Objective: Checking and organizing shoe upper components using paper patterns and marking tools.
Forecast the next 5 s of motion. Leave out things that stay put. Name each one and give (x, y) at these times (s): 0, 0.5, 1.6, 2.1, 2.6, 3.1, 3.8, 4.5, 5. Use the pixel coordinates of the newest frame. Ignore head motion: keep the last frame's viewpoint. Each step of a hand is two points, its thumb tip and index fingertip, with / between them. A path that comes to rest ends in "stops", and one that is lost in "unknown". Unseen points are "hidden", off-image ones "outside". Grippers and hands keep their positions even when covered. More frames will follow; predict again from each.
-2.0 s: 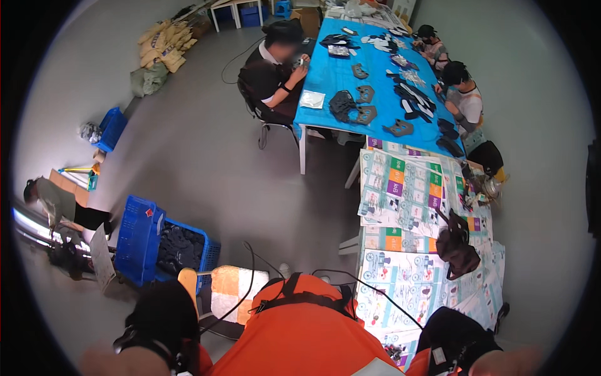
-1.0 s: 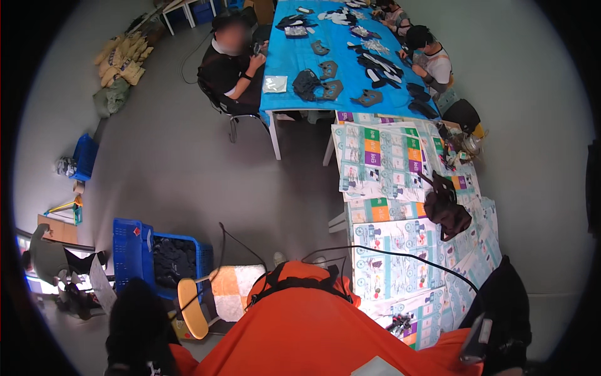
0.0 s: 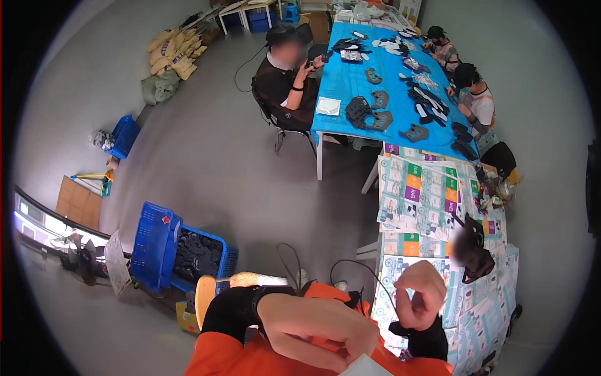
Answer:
left hand: (343, 372)/(352, 369) (344, 328)/(350, 324) (242, 243)/(243, 242) (250, 243)/(250, 243) (254, 245)/(254, 245) (255, 245)/(255, 246) (258, 247)/(258, 247) (261, 250)/(262, 250) (263, 250)/(263, 251)
right hand: (402, 284)/(403, 283) (376, 259)/(376, 256) (371, 263)/(371, 260) (370, 263)/(370, 260) (369, 263)/(369, 260) (368, 263)/(368, 260) (367, 263)/(366, 260) (365, 265)/(365, 262) (362, 265)/(362, 262)

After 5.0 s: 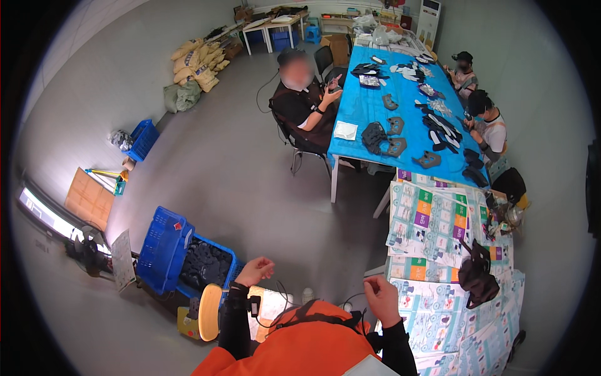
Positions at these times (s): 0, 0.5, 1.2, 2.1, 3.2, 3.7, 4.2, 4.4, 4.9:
left hand: (272, 265)/(272, 266) (275, 266)/(275, 267) (339, 201)/(339, 226) (282, 262)/(283, 268) (282, 257)/(286, 258) (285, 260)/(289, 262) stops
right hand: (368, 284)/(368, 282) (367, 285)/(367, 281) (362, 193)/(378, 152) (329, 254)/(323, 248) (365, 278)/(360, 277) (365, 280)/(360, 278) stops

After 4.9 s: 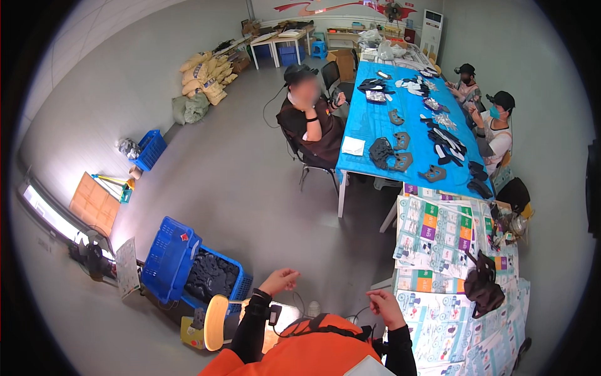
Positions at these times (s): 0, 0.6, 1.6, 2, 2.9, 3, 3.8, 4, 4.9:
left hand: (296, 273)/(299, 275) (296, 273)/(299, 275) (296, 274)/(298, 277) (296, 273)/(298, 275) (254, 296)/(255, 298) (257, 314)/(257, 316) (267, 310)/(270, 311) (267, 320)/(267, 321) (281, 335)/(285, 337)
right hand: (373, 296)/(368, 295) (370, 295)/(366, 294) (369, 296)/(365, 295) (369, 293)/(364, 293) (371, 290)/(366, 289) (366, 296)/(362, 295) (342, 286)/(347, 260) (309, 240)/(315, 215) (352, 145)/(360, 170)

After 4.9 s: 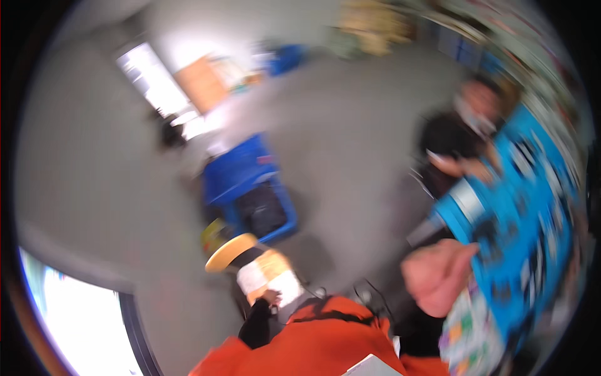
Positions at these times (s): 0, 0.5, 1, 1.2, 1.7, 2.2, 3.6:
left hand: (278, 290)/(280, 294) (279, 325)/(277, 324) (268, 316)/(273, 318) (267, 299)/(265, 297) (280, 265)/(282, 266) (268, 289)/(271, 290) (241, 294)/(239, 295)
right hand: (463, 254)/(445, 282) (394, 227)/(399, 237) (340, 272)/(343, 275) (360, 272)/(362, 274) (375, 280)/(376, 282) (364, 278)/(365, 280) (361, 270)/(368, 244)

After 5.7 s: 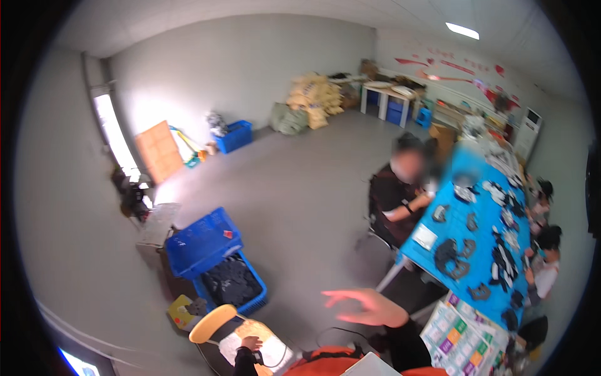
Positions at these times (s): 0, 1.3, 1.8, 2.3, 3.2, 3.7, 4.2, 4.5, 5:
stack of dark gray shoe upper pieces: (232, 283) (232, 283) (232, 283) (232, 283) (232, 283) (232, 283) (232, 283) (232, 283) (240, 295)
left hand: (255, 337)/(259, 338) (253, 336)/(254, 334) (164, 299)/(182, 298) (191, 193)/(196, 199) outside (269, 337)/(272, 342) (250, 303)/(247, 315) (244, 312)/(238, 312) (229, 306)/(227, 320)
right hand: (344, 320)/(330, 305) (375, 263)/(399, 219) (429, 319)/(432, 330) (425, 300)/(426, 303) (455, 291)/(442, 288) (366, 289)/(365, 291) (269, 264)/(274, 271) (234, 274)/(247, 280) (252, 287)/(265, 285)

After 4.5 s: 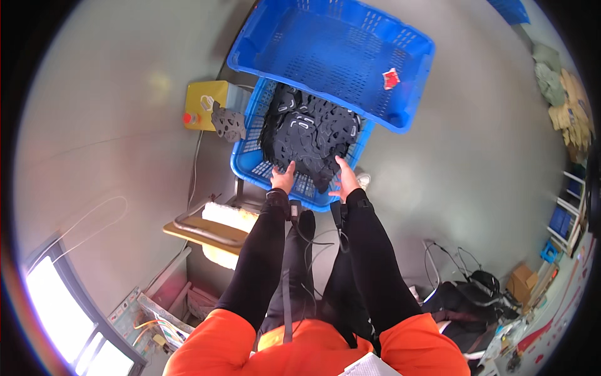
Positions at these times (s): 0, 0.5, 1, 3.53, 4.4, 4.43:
stack of dark gray shoe upper pieces: (308, 137) (311, 142) (303, 136) outside outside outside
left hand: (290, 172)/(285, 160) (287, 132)/(269, 136) (286, 129)/(265, 132) outside outside outside
right hand: (334, 155)/(336, 163) (333, 148)/(344, 158) (328, 137)/(331, 143) outside outside outside

